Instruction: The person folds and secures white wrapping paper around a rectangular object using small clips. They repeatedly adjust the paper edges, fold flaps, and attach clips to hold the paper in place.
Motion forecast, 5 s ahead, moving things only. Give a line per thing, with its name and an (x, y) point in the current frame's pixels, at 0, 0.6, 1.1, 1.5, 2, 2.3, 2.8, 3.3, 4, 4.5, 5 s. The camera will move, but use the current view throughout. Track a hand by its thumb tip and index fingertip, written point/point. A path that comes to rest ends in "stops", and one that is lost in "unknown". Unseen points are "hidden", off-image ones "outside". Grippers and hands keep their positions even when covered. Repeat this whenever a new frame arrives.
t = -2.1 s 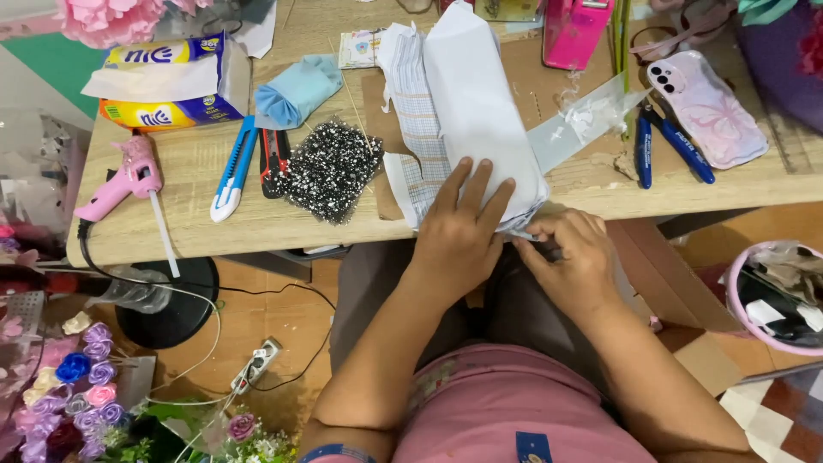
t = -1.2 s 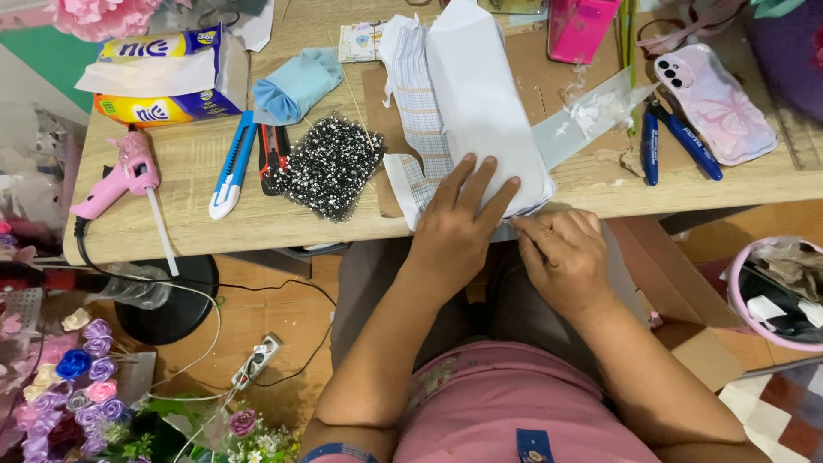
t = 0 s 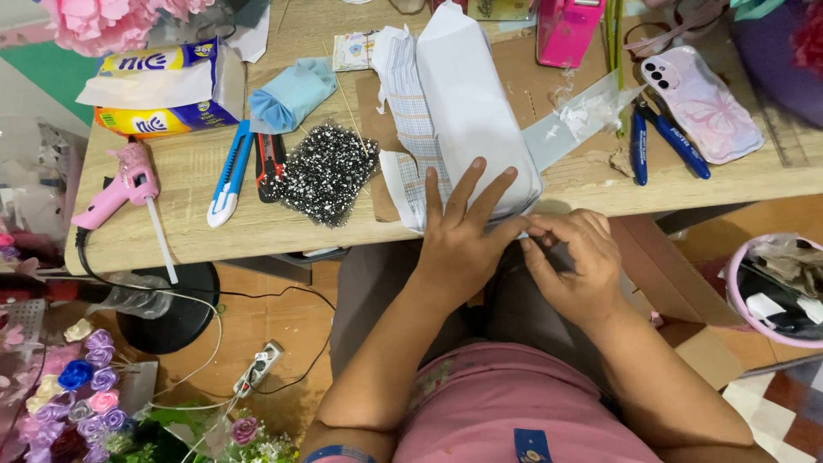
left hand: (524, 221)/(527, 215) (499, 216)/(508, 216) (501, 230)/(502, 236) (496, 236)/(494, 241) (498, 232)/(504, 231) (503, 224)/(511, 206) (517, 223)/(517, 179) (507, 220)/(516, 176) (504, 214)/(515, 176) (497, 222)/(516, 177) (491, 213)/(514, 171)
right hand: (524, 236)/(531, 218) (515, 217)/(514, 207) (518, 211)/(516, 209) (512, 213)/(511, 212) (501, 227)/(506, 225) (501, 226)/(503, 226) (502, 231)/(507, 244) (504, 234)/(500, 241) (504, 233)/(505, 238) (494, 232)/(499, 237) (487, 243)/(497, 243)

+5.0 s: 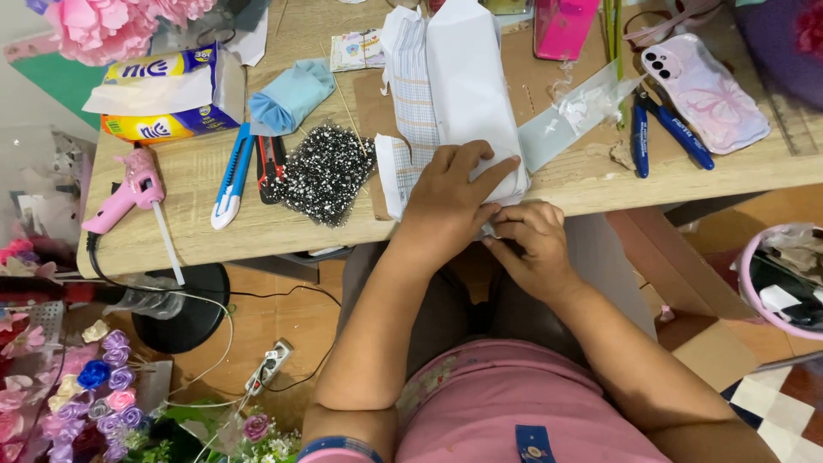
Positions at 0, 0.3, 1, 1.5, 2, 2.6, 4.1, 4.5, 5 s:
white paper-wrapped rectangular package: (458, 108) (458, 108) (454, 110) (434, 98) (435, 95) (428, 93) (449, 155) (447, 146) (445, 141)
small white paper scrap: hidden (493, 230) (496, 232) (587, 176) hidden hidden hidden hidden hidden
left hand: (489, 206)/(510, 163) (489, 215)/(510, 170) (466, 199)/(512, 172) (454, 199)/(474, 161) (481, 206)/(475, 158) (495, 201)/(472, 159) (374, 221)/(402, 166) (372, 208)/(349, 172) (363, 213)/(345, 194)
right hand: (485, 236)/(496, 236) (488, 238)/(496, 228) (495, 237)/(499, 237) (578, 184)/(590, 177) (576, 111)/(570, 108) (565, 113)/(575, 105) (507, 161)/(530, 108) (506, 176)/(507, 144) (504, 170)/(510, 139)

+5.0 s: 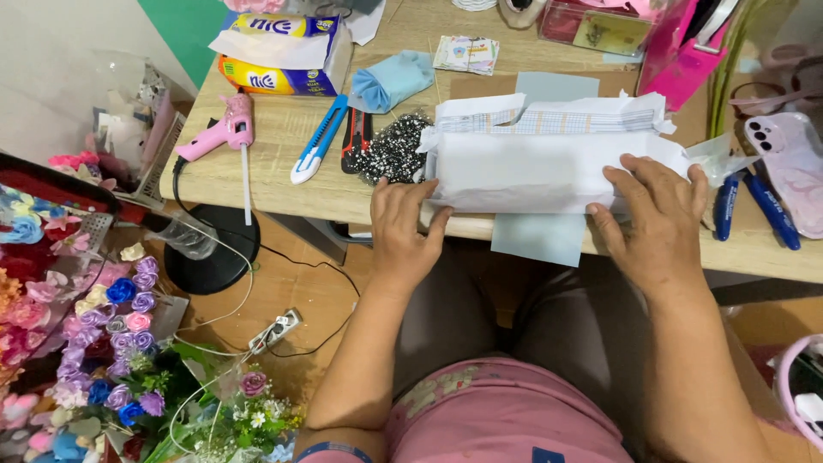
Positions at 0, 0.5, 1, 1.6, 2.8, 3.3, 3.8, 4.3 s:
white paper-wrapped rectangular package: (547, 159) (551, 157) (557, 150) (556, 152) (539, 144) stops
left hand: (446, 207)/(435, 185) (458, 211)/(443, 204) (468, 206)/(455, 203) (484, 198)/(466, 195) (473, 201)/(458, 204) (478, 202)/(464, 203) (475, 201)/(460, 201) (472, 194)/(461, 198)
right hand: (593, 202)/(609, 173) (592, 200)/(608, 171) (588, 206)/(610, 167) (587, 207)/(602, 170) (465, 175)/(478, 162) (480, 165)/(482, 158) stops

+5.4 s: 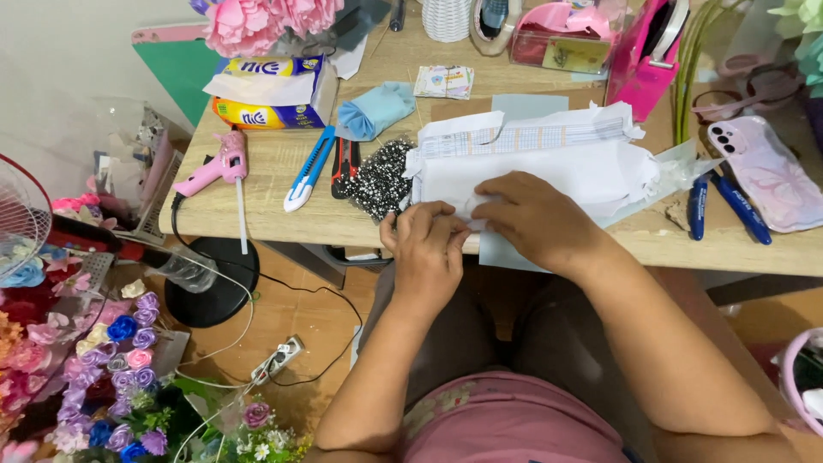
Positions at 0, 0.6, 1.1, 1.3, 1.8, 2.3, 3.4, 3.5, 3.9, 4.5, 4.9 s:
left hand: (466, 230)/(459, 233) (472, 236)/(461, 210) (485, 236)/(469, 209) (479, 228)/(468, 207) (480, 217)/(466, 203) (480, 214)/(465, 205) (486, 213)/(466, 203) (485, 214)/(465, 205) (483, 223)/(471, 215) (496, 225)/(474, 210) (498, 229)/(472, 211)
right hand: (486, 222)/(478, 212) (484, 214)/(487, 212) (481, 220)/(485, 221) (484, 217)/(486, 224) (487, 212)/(488, 223) (491, 221)/(489, 230) (501, 217)/(492, 223) (500, 220)/(491, 225) (500, 225)/(492, 234) (513, 232)/(497, 232) (510, 241)/(496, 236)

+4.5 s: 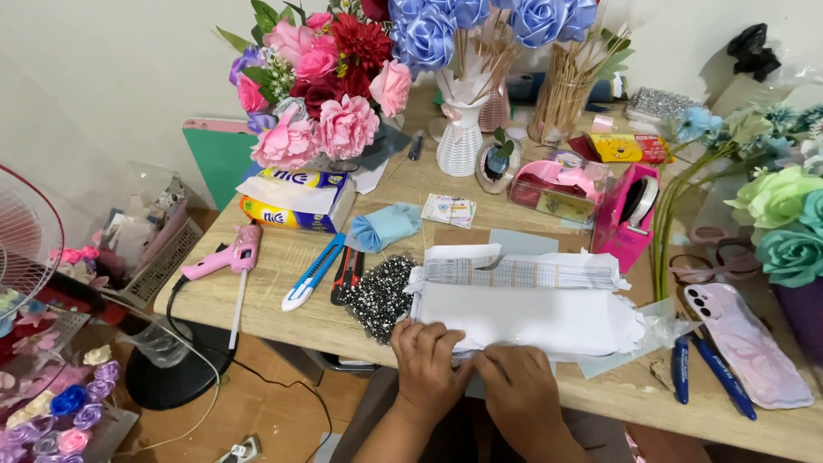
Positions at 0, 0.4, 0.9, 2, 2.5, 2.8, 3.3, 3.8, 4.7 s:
white paper-wrapped rectangular package: (522, 306) (518, 306) (513, 291) (515, 290) (521, 291) stops
left hand: (479, 353)/(458, 333) (480, 358)/(457, 334) (479, 347)/(464, 337) (487, 355)/(476, 358) (490, 354)/(477, 350) (505, 326)/(506, 306) (504, 323)/(506, 306) (521, 369)/(511, 318) (518, 376)/(523, 316)
right hand: (495, 362)/(479, 359) (490, 373)/(477, 364) (530, 361)/(525, 358) (518, 334)/(514, 336) (518, 338)/(516, 343) (523, 343)/(516, 346) (520, 357)/(520, 363) (529, 380)/(520, 367) (550, 358)/(545, 364)

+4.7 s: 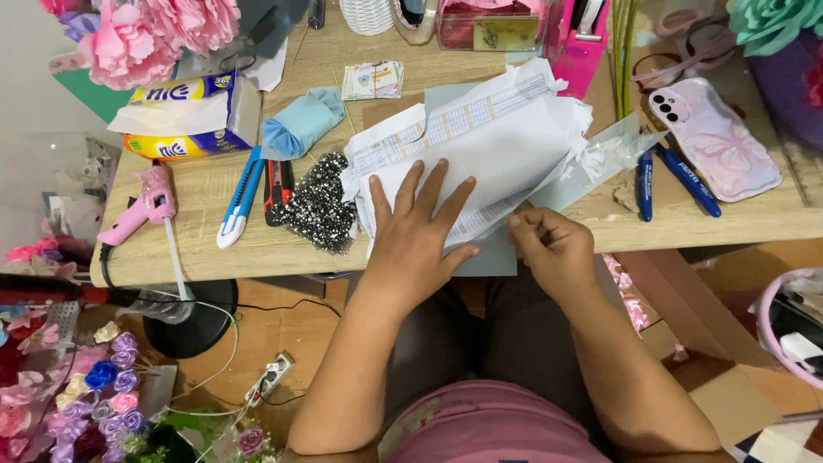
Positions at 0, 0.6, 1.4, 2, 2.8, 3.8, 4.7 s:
left hand: (477, 247)/(469, 183) (527, 190)/(529, 134) (521, 184)/(526, 129) (530, 179)/(520, 120) (525, 180)/(517, 118) (522, 179)/(518, 117) (419, 278)/(407, 249)
right hand: (511, 219)/(508, 226) (514, 218)/(508, 226) (524, 210)/(526, 198) (515, 206)/(522, 198) (511, 197)/(514, 197) (519, 207)/(520, 215) (505, 224)/(513, 216)

